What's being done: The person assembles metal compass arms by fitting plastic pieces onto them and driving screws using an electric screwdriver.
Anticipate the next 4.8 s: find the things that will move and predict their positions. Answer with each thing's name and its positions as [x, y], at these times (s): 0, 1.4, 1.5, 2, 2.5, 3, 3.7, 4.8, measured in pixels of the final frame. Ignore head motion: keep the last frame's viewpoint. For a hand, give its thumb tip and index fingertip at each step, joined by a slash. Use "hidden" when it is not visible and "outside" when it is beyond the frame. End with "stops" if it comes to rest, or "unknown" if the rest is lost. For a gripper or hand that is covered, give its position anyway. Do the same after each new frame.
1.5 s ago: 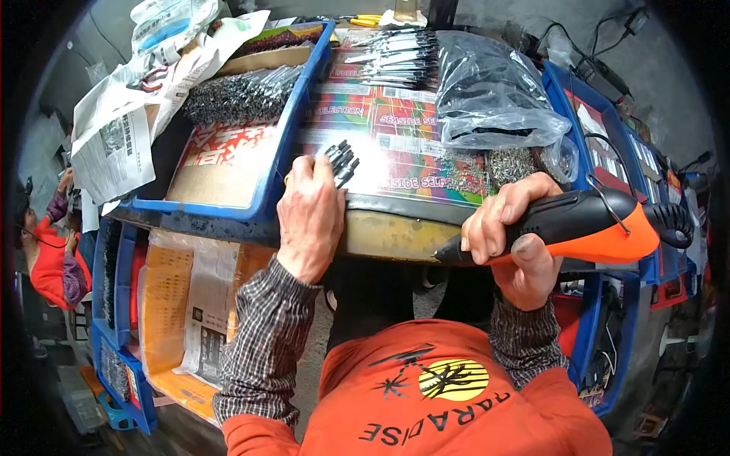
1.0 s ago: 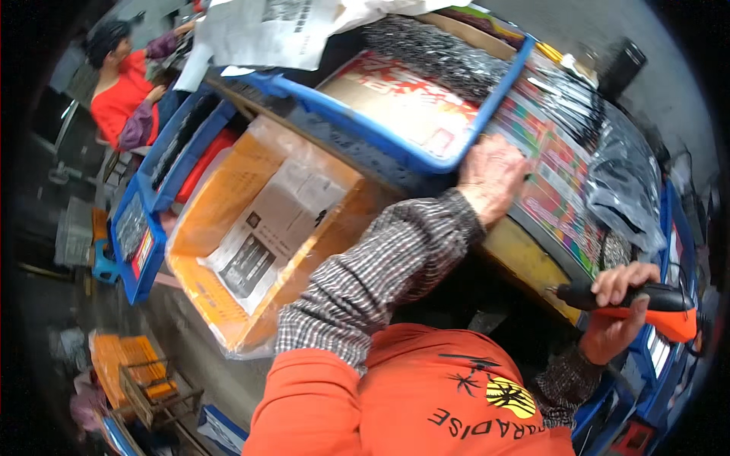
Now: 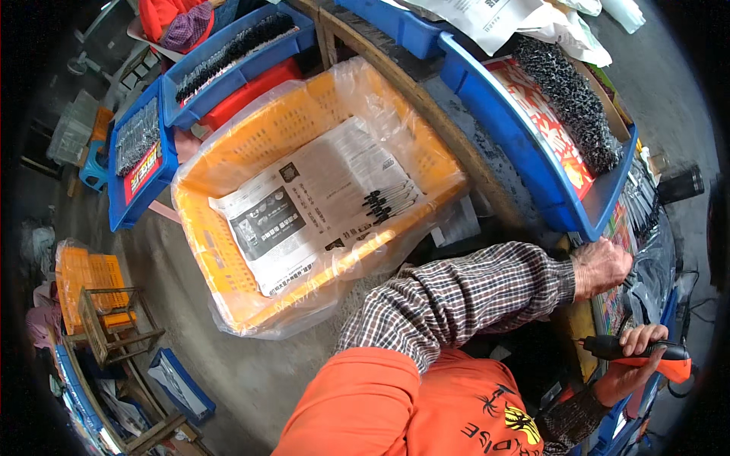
orange and black electric screwdriver: [641, 352] [636, 320] [637, 326] [635, 320] [635, 319] [632, 321] [640, 320] [643, 382]
small bundle of assembled metal compasses: hidden [324, 153] [364, 152] [337, 138] [337, 136] [347, 139] [347, 139] hidden
left hand: [613, 268]/[612, 263] [310, 147]/[310, 144] [335, 149]/[334, 148] [348, 144]/[334, 144] [345, 146]/[332, 151] [328, 153]/[318, 147] [325, 146]/[326, 139] [627, 225]/[633, 218]
right hand: [661, 345]/[652, 335] [652, 305]/[641, 301] [652, 308]/[641, 304] [648, 306]/[639, 303] [648, 306]/[638, 303] [648, 310]/[638, 308] [648, 312]/[637, 306] [636, 376]/[636, 364]

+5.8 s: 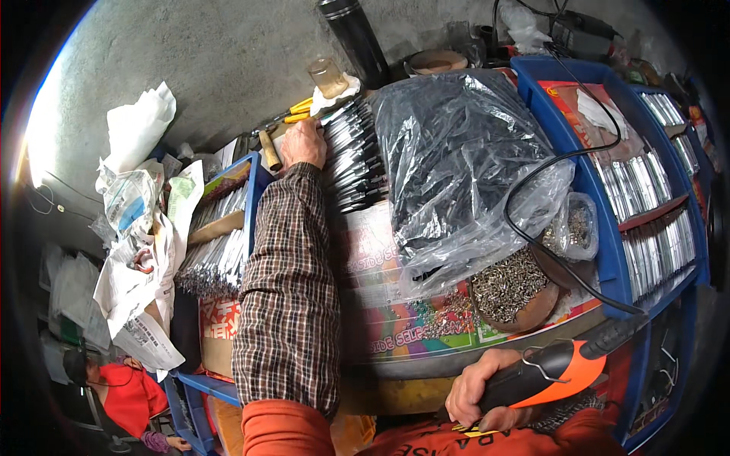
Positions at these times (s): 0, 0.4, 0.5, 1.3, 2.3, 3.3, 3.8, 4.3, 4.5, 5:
orange and black electric screwdriver: [534, 378] [541, 361] [545, 363] [535, 373] [533, 375] [533, 359] [578, 407] [568, 365] [562, 361] [561, 380]
large pile of metal compass arms: [351, 156] [351, 156] [351, 156] [350, 156] [352, 155] [366, 231] [340, 309] stops
metal compass with black plastic head: hidden hidden hidden hidden hidden hidden hidden hidden [371, 320] [406, 358]
left hand: [317, 128]/[315, 124] [319, 135]/[314, 127] [319, 133]/[314, 126] [318, 128]/[316, 124] [338, 104]/[328, 100] [343, 149]/[333, 146] [340, 171]/[329, 163] [369, 297]/[365, 280] [374, 334]/[369, 319] [406, 361]/[407, 354]
right hand: [483, 435]/[471, 403] [483, 417]/[473, 387] [486, 414]/[475, 384] [489, 422]/[478, 389] [526, 418]/[481, 396] [490, 392]/[486, 367] [525, 427]/[535, 379] [497, 360]/[514, 331] [489, 351]/[506, 326] [510, 376]/[514, 335]

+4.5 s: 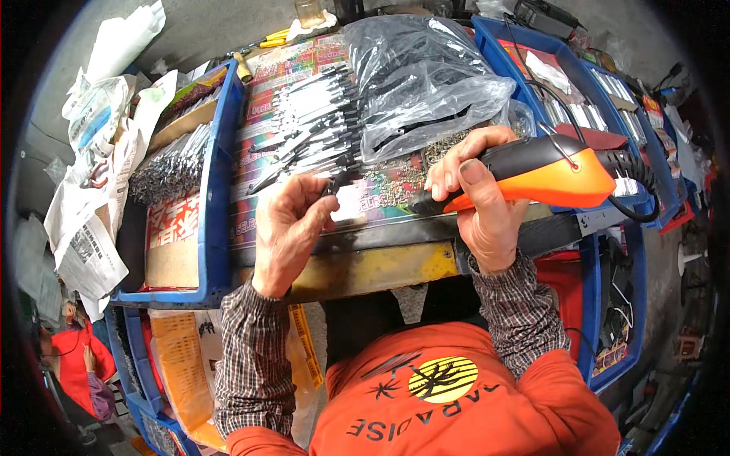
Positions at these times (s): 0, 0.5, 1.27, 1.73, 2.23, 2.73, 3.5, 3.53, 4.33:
orange and black electric screwdriver: [525, 176] [529, 167] [543, 185] [544, 193] [547, 196] [551, 197] [558, 198] [559, 199] [497, 277]
metal compass with black plastic head: [333, 186] [365, 231] [379, 237] [379, 238] [384, 238] [387, 238] [384, 241] [384, 241] [345, 291]
left hand: [335, 199]/[330, 187] [365, 237]/[367, 224] [376, 246]/[374, 242] [377, 247]/[376, 243] [374, 247]/[384, 226] [376, 246]/[381, 230] [373, 245]/[379, 230] [373, 245]/[379, 230] [346, 297]/[350, 290]
right hand: [457, 159]/[468, 150] [484, 151]/[477, 143] [541, 183]/[497, 158] [562, 205]/[505, 166] [544, 205]/[513, 164] unknown

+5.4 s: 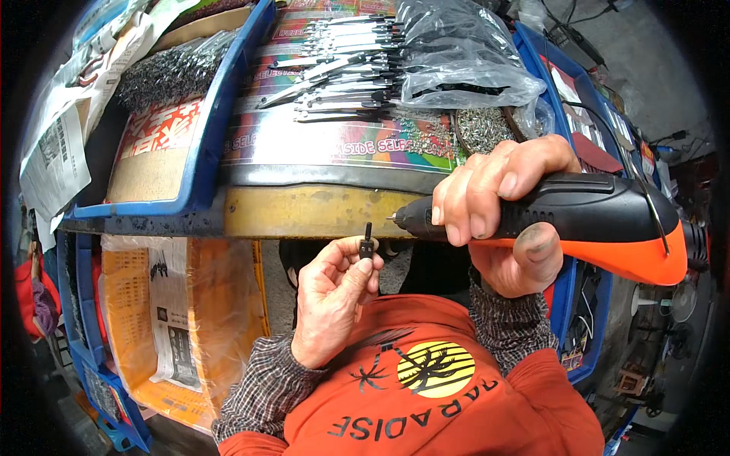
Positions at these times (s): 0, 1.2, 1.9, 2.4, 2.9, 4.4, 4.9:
orange and black electric screwdriver: [559, 220] [537, 224] [520, 213] [518, 213] [516, 214] [504, 203] [519, 218]
metal compass with black plastic head: [366, 251] [378, 239] [378, 238] [377, 237] [377, 238] hidden [375, 238]
left hand: [368, 257]/[371, 247] [381, 244]/[382, 248] stops
right hand: [554, 247]/[513, 174] [520, 265]/[486, 189] [463, 244]/[452, 183] unknown

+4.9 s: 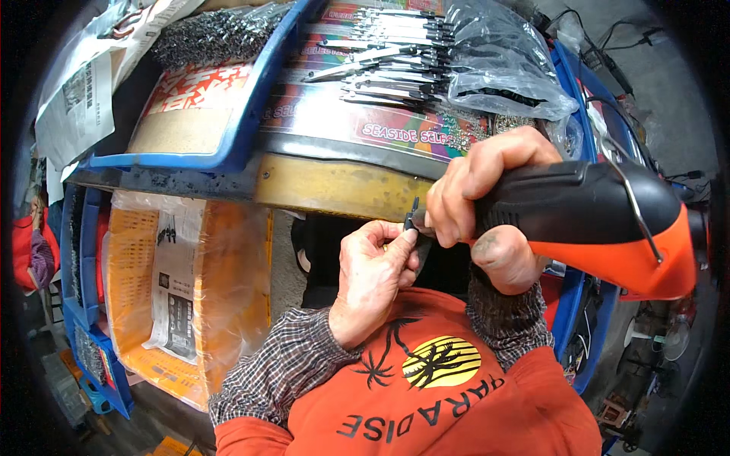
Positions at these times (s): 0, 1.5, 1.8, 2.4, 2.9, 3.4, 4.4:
orange and black electric screwdriver: [565, 217] [609, 207] [611, 204] [596, 175] [600, 168] [609, 164] [617, 178]
metal compass with black plastic head: [409, 225] hidden hidden hidden [299, 131] stops
metal compass with black plastic head: hidden hidden hidden [369, 30] [409, 137] [442, 168] [447, 167]
left hand: [414, 232]/[411, 239] [357, 69]/[359, 63] [354, 70]/[359, 59] [372, 39]/[369, 19] [415, 144]/[420, 129] [433, 173]/[444, 162] [436, 169]/[455, 155]
right hand: [450, 246]/[468, 181] [578, 203]/[564, 175] [561, 198]/[570, 173] [562, 138]/[557, 133] [576, 139]/[564, 130] [595, 138]/[584, 130] [616, 165]/[599, 145]

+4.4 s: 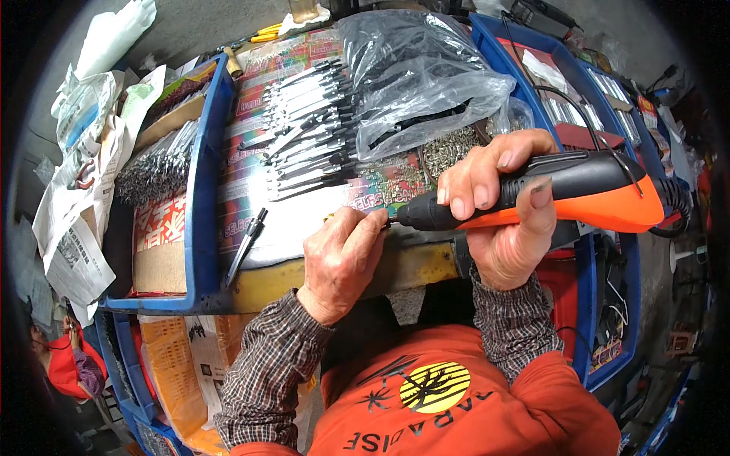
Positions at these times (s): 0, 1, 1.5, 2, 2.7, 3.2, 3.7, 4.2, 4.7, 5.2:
orange and black electric screwdriver: [545, 194] [559, 208] [562, 212] [565, 216] [537, 279] [475, 321] [463, 323] [452, 324] [411, 339] [392, 336]
metal compass with black plastic head: [383, 226] [384, 227] [384, 226] [380, 226] [348, 293] [361, 301] [370, 291] stops
left hand: [375, 230]/[384, 213] [377, 234]/[384, 219] [379, 234]/[382, 220] [373, 233]/[377, 217] [352, 305]/[354, 286] [364, 307]/[369, 301] [371, 297]/[374, 298] stops
right hand: [533, 185]/[516, 154] [558, 205]/[532, 165] [562, 209]/[534, 169] [565, 210]/[534, 171] [540, 301]/[496, 230] [460, 358]/[439, 271] [454, 365]/[428, 284] [435, 362]/[418, 281] [365, 376]/[368, 304] [387, 398]/[371, 308]

